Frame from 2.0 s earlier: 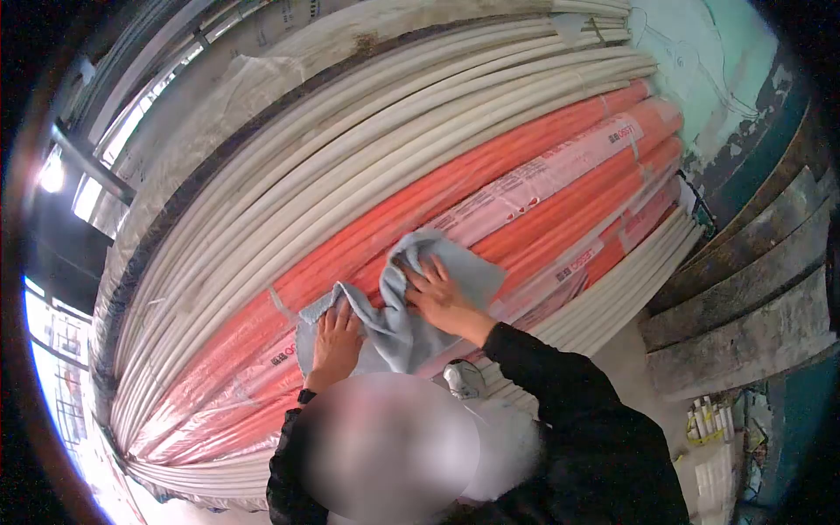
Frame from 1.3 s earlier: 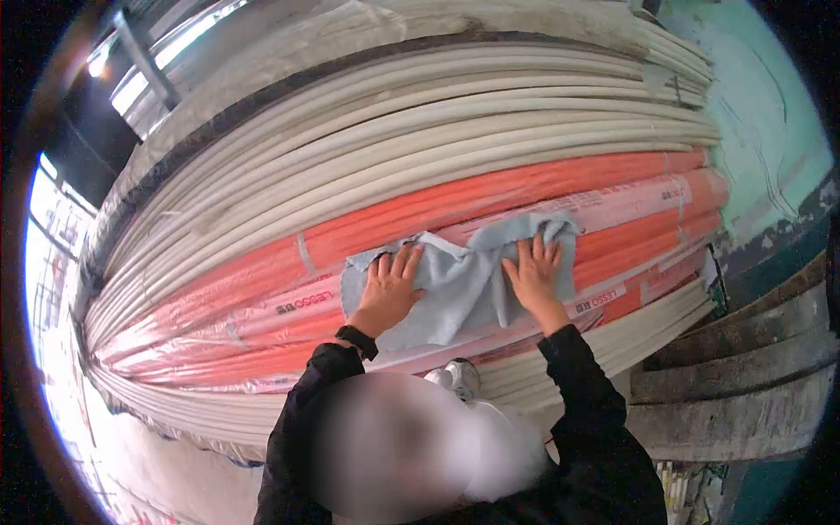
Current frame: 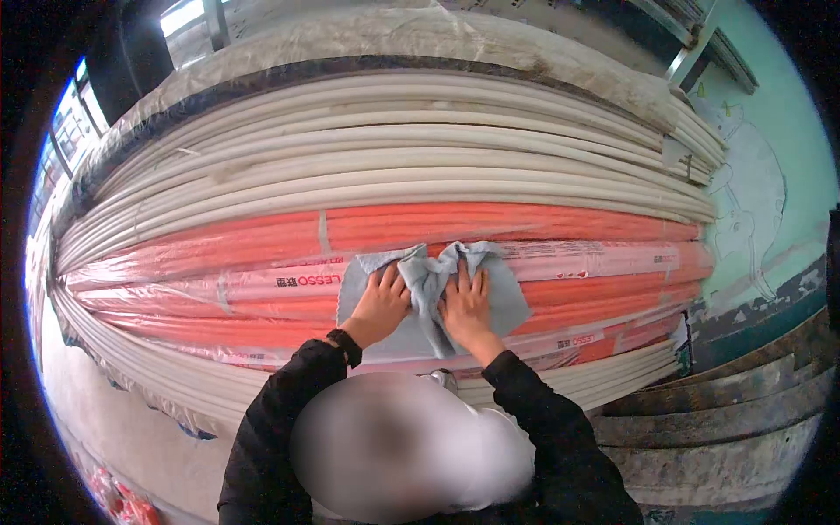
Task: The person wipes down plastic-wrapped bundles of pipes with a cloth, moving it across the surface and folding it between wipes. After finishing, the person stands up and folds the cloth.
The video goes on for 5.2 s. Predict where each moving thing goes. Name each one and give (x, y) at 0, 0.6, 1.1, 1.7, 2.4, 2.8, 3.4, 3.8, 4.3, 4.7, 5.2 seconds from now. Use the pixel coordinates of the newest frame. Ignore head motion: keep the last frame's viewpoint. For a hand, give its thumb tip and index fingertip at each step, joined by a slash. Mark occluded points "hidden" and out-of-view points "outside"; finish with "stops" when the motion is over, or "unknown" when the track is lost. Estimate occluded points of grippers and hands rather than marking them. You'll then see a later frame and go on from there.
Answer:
light gray cloth: (427, 298) (416, 289) (410, 304) (409, 292) (368, 294) (367, 305) (354, 297) (361, 313) (363, 317) (355, 295) (325, 298)
left hand: (407, 310)/(407, 282) (389, 286)/(393, 264) (399, 322)/(407, 286) (404, 296)/(408, 265) (357, 297)/(359, 268) (359, 318)/(357, 279) (345, 302)/(346, 270) (347, 336)/(351, 303) (353, 337)/(354, 303) (354, 303)/(357, 267) (273, 295)/(254, 267)
right hand: (441, 299)/(451, 270) (426, 270)/(429, 252) (426, 310)/(427, 284) (417, 287)/(419, 253) (388, 294)/(381, 259) (393, 308)/(387, 280) (373, 294)/(364, 263) (391, 316)/(379, 294) (393, 320)/(384, 296) (372, 293)/(360, 259) (390, 296)/(379, 260)

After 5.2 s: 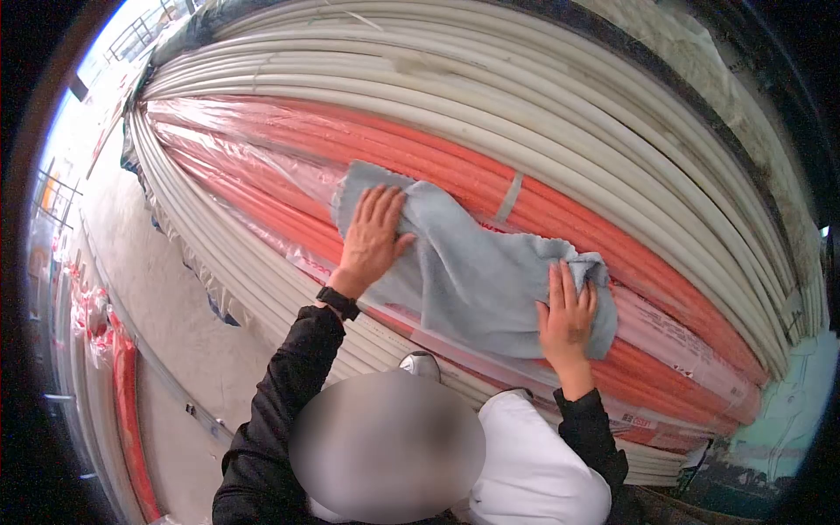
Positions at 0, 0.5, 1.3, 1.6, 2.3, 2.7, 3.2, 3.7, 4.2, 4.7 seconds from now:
light gray cloth: (472, 272) (510, 288) (507, 293) (516, 294) (592, 330) (601, 335) (546, 305) (537, 300) (612, 331) (551, 306)
left hand: (408, 233)/(401, 191) (499, 299)/(513, 268) (441, 273)/(447, 228) (459, 264)/(465, 223) (569, 325)/(588, 306) (565, 319)/(597, 300) (512, 292)/(536, 269) (441, 231)/(452, 214) (579, 322)/(608, 298) (502, 268)/(516, 241)
right hand: (537, 304)/(555, 264) (548, 307)/(551, 282) (595, 333)/(601, 308) (572, 304)/(588, 281) (633, 330)/(645, 310) (652, 331)/(662, 318) (563, 301)/(575, 273) (570, 307)/(584, 281) (669, 341)/(683, 331) (605, 316)/(619, 297)

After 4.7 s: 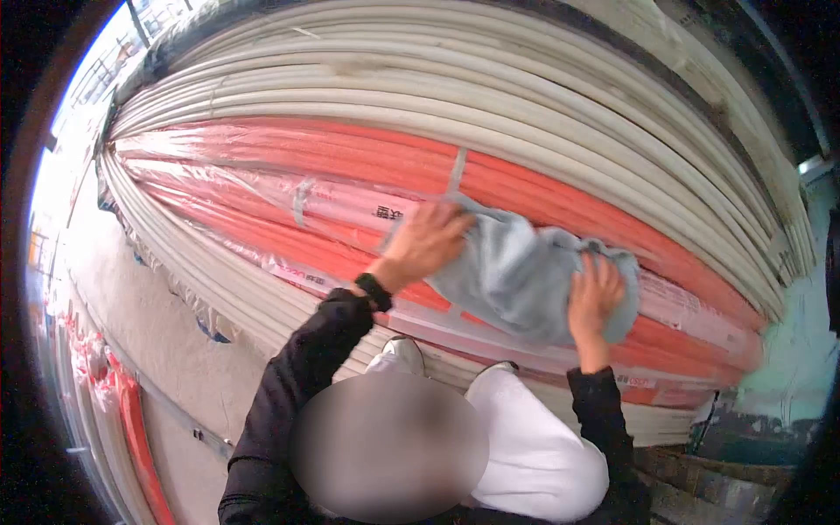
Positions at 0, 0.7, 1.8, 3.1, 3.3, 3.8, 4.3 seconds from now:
light gray cloth: (516, 273) (522, 289) (506, 309) (477, 313) (430, 306) (421, 317) (347, 323)
left hand: (460, 243)/(469, 215) (480, 266)/(513, 246) (435, 285)/(467, 273) (389, 293)/(403, 277) (359, 287)/(367, 266) (349, 300)/(355, 276) (239, 327)/(243, 281)
right hand: (575, 276)/(586, 255) (550, 290)/(552, 273) (520, 321)/(534, 295) (531, 332)/(533, 329) (471, 318)/(461, 306) (480, 315)/(464, 298) (445, 296)/(420, 263)

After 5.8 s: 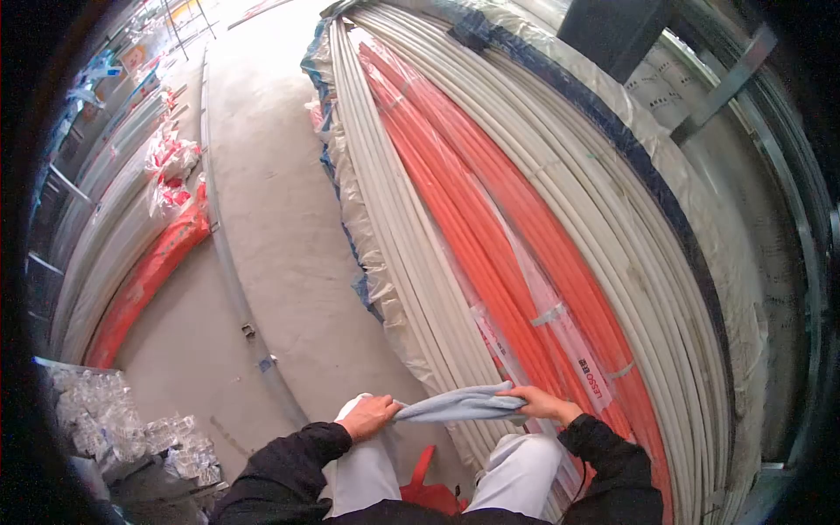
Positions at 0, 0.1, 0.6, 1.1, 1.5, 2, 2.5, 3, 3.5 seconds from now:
light gray cloth: (459, 404) (452, 410) (354, 448) (270, 459) (254, 447) (244, 456) (209, 497) (218, 518) outside
left hand: (388, 416)/(400, 406) (380, 423)/(390, 416) (311, 471)/(302, 456) (246, 474)/(232, 448) (234, 473)/(216, 425) (241, 488)/(215, 421) (207, 517)/(208, 493) outside/(215, 515) outside/(226, 523)
right hand: (513, 413)/(494, 395) (510, 418)/(490, 399) (425, 457)/(399, 424) (328, 458)/(292, 418) (313, 448)/(266, 416) (290, 485)/(250, 453) (241, 524)/(210, 497) outside/(211, 516) outside/(227, 524)

